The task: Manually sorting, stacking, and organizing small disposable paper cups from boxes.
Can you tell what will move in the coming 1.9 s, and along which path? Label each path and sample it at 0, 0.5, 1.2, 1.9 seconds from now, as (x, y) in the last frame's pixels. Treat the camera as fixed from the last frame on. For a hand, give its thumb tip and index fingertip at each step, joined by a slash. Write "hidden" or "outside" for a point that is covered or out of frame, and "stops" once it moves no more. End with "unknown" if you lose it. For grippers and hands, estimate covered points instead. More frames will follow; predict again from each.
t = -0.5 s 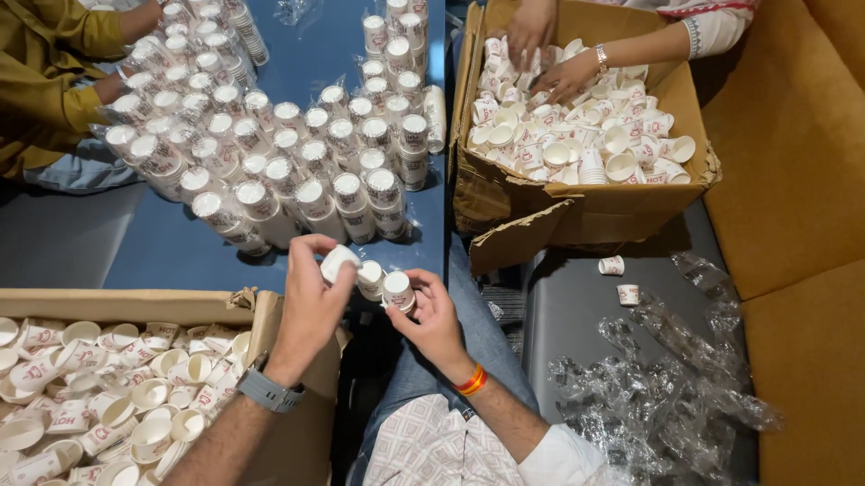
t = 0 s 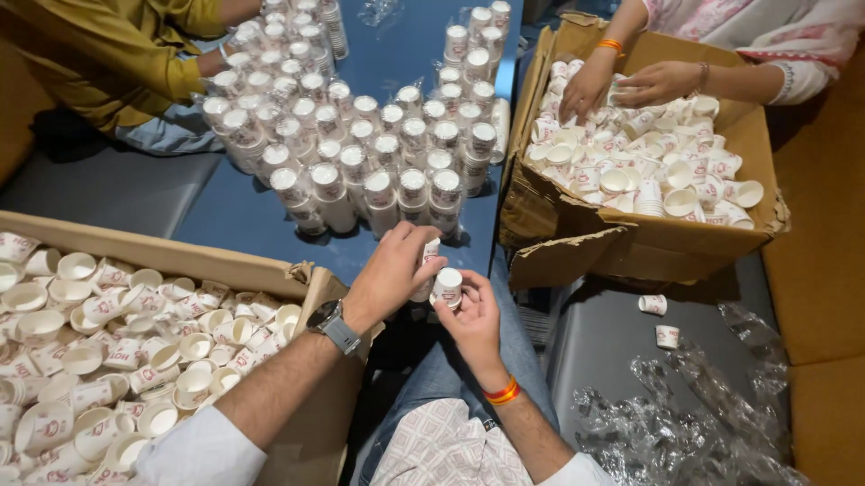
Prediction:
short stack of paper cups: (447, 288) (453, 282) (448, 288) (481, 280)
left hand: (441, 264)/(435, 233) (435, 273)/(416, 237) (436, 268)/(416, 237) (440, 294)/(438, 234)
right hand: (437, 306)/(456, 273) (439, 297)/(462, 269) (430, 298)/(462, 272) (461, 294)/(493, 265)

